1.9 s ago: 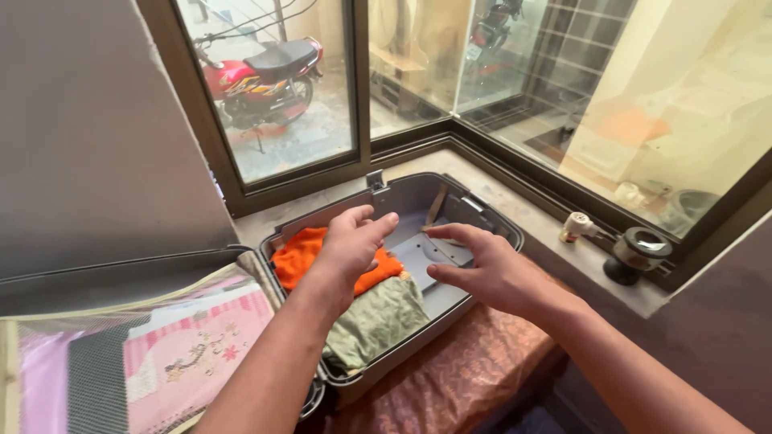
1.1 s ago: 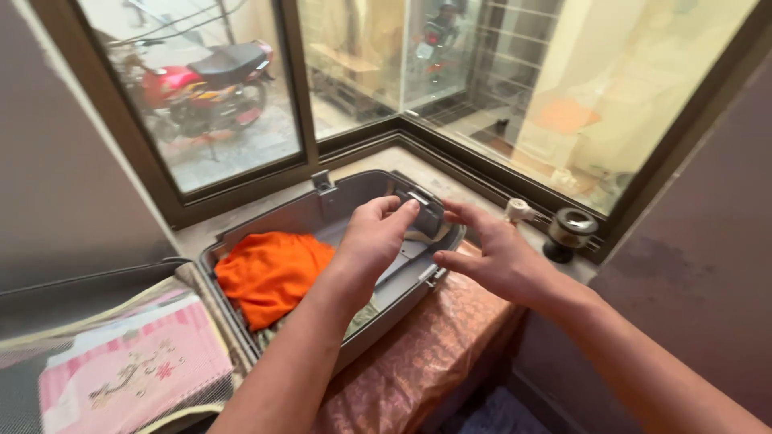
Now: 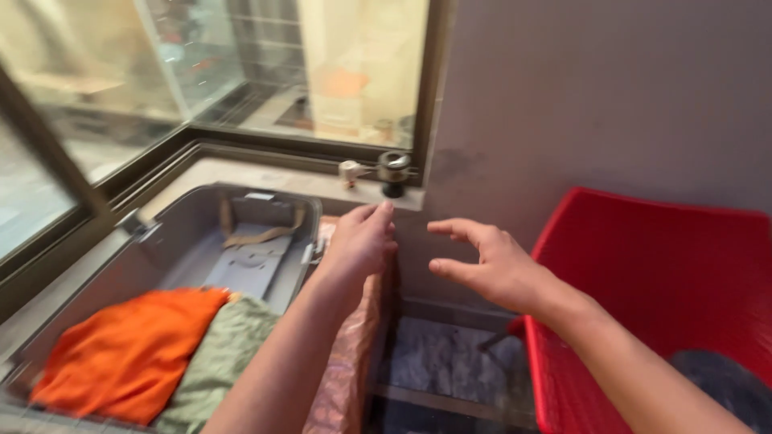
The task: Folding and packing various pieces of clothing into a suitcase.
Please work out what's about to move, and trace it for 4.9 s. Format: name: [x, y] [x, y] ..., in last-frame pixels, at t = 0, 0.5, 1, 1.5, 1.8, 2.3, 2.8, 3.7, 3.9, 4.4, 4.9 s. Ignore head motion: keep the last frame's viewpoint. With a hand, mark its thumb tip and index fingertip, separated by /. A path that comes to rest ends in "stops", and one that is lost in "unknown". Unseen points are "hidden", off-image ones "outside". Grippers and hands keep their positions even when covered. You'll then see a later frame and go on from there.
left hand: [388, 206]/[394, 213] [599, 220]/[589, 231] outside outside unknown
right hand: [433, 263]/[434, 225] [631, 310]/[632, 271] outside outside unknown

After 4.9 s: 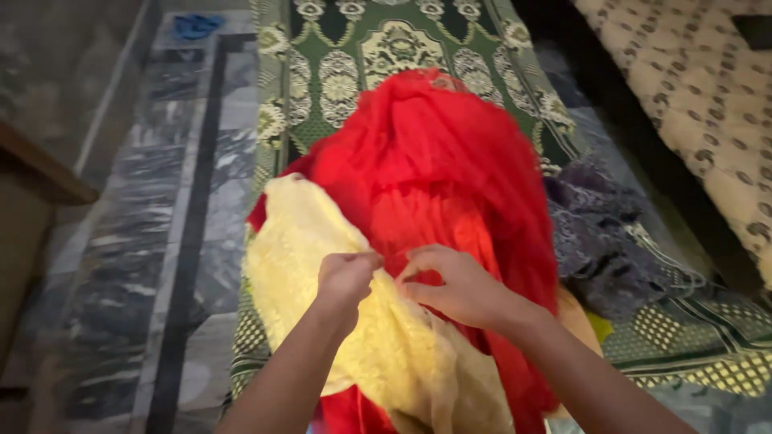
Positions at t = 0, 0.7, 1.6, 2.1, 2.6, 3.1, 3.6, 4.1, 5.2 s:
pale yellow garment: [368, 332] [422, 378] outside outside outside outside hidden hidden hidden
left hand: [378, 256]/[377, 265] [344, 232]/[333, 212] outside outside unknown
right hand: [407, 293]/[403, 284] [403, 268]/[384, 256] outside/[43, 376] outside unknown

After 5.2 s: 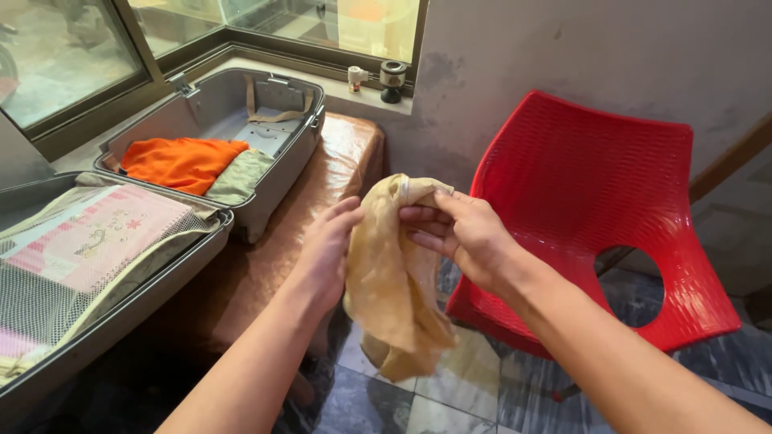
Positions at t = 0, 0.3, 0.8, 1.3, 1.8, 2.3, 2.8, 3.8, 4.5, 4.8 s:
pale yellow garment: [392, 277] [388, 265] [363, 258] [322, 330] [332, 316] [319, 301] [317, 293] [338, 318] [335, 295] [347, 290]
left hand: [362, 211]/[363, 194] [403, 288]/[387, 245] [329, 269]/[323, 267] [305, 271]/[299, 251] [297, 215]/[294, 184] [222, 225]/[226, 216] [212, 225]/[211, 235] [325, 214]/[335, 215] [304, 229]/[309, 213] [286, 262]/[272, 257]
right hand: [441, 190]/[413, 193] [440, 174]/[404, 176] [438, 154]/[401, 158] [418, 179]/[404, 180] [358, 284]/[352, 261] [369, 238]/[379, 223] [364, 203]/[374, 198] [337, 241]/[310, 223] [346, 241]/[332, 227] [347, 214]/[328, 211]

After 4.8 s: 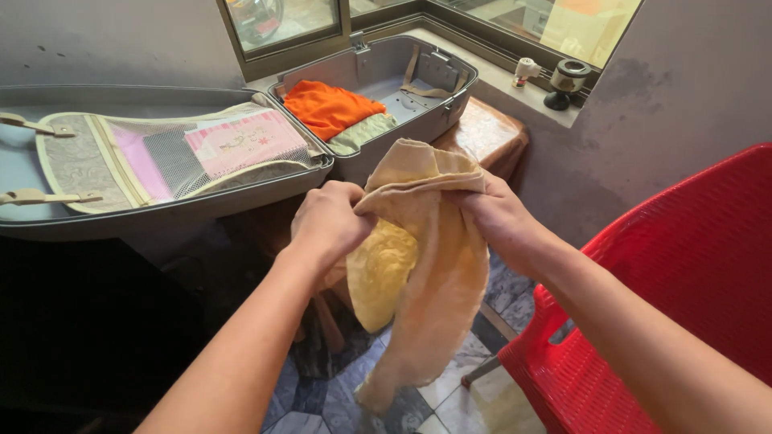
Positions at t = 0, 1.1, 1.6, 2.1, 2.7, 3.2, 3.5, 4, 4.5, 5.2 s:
pale yellow garment: [422, 259] [435, 237] [448, 239] [445, 236] [442, 237] [443, 235] [443, 234] [439, 241] [435, 254] [436, 255]
left hand: [379, 213]/[371, 205] [361, 198]/[407, 214] [373, 170]/[434, 188] [378, 178]/[425, 216] [389, 178]/[406, 197] [378, 215]/[405, 220] [400, 209]/[432, 211] [357, 194]/[415, 181] [376, 202]/[416, 212] [425, 226]/[419, 226]
right hand: [448, 189]/[432, 181] [461, 156]/[424, 174] [462, 155]/[428, 174] [462, 156]/[427, 177] [462, 155]/[429, 173] [465, 151]/[427, 167] [470, 138]/[427, 155] [469, 141]/[449, 150] [475, 152]/[458, 161] [477, 147]/[469, 143]

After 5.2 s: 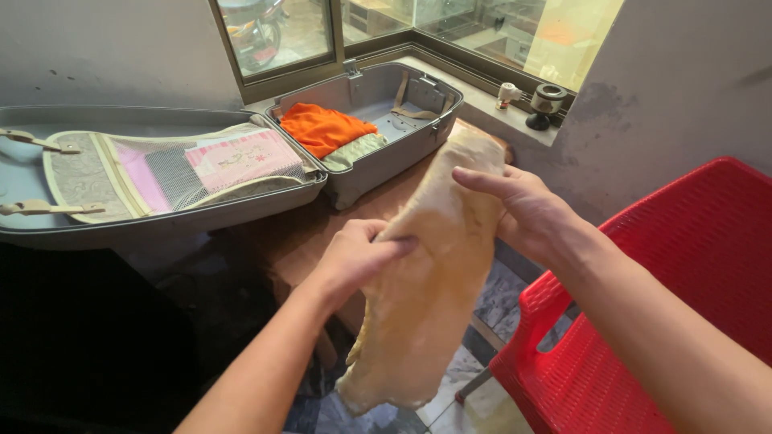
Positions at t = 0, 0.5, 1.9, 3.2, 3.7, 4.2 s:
pale yellow garment: [425, 275] [417, 291] [405, 294] [424, 266] [404, 259] [413, 260]
left hand: [413, 247]/[408, 246] [392, 210]/[425, 220] [392, 207]/[403, 221] [380, 214]/[385, 232] [365, 190]/[362, 203] [326, 206]/[336, 209]
right hand: [462, 171]/[454, 167] [456, 214]/[428, 219] [455, 228]/[479, 198] [472, 202]/[447, 213] [459, 210]/[438, 222] [465, 205]/[427, 212]

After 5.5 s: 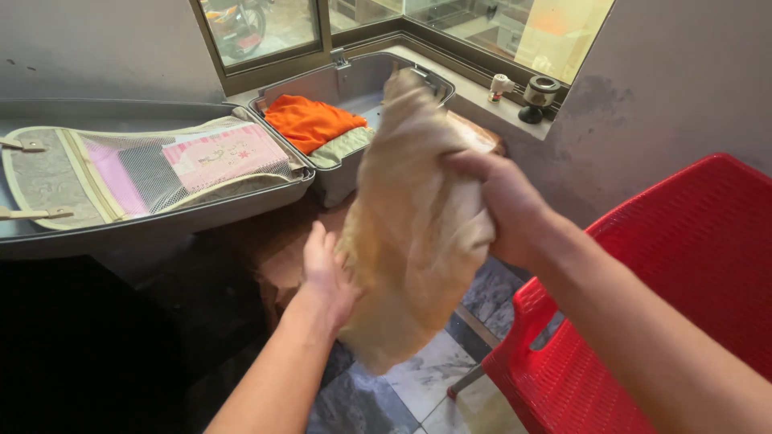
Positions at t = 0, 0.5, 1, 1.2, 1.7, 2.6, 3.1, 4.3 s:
pale yellow garment: [413, 229] [334, 273] [338, 255] [347, 261] [397, 237] [418, 281] [413, 274] [415, 309]
left hand: [320, 223]/[369, 223] [316, 219]/[359, 204] [327, 223]/[360, 213] [328, 226]/[360, 217] [325, 228]/[350, 222] [388, 233]/[411, 236] [404, 234]/[408, 214] [396, 263]/[399, 242]
right hand: [449, 151]/[423, 157] [361, 216]/[361, 191] [382, 235]/[420, 202] [388, 238]/[391, 235] [429, 172]/[412, 171] [447, 173]/[431, 169] [456, 194]/[427, 190] [428, 256]/[415, 249]

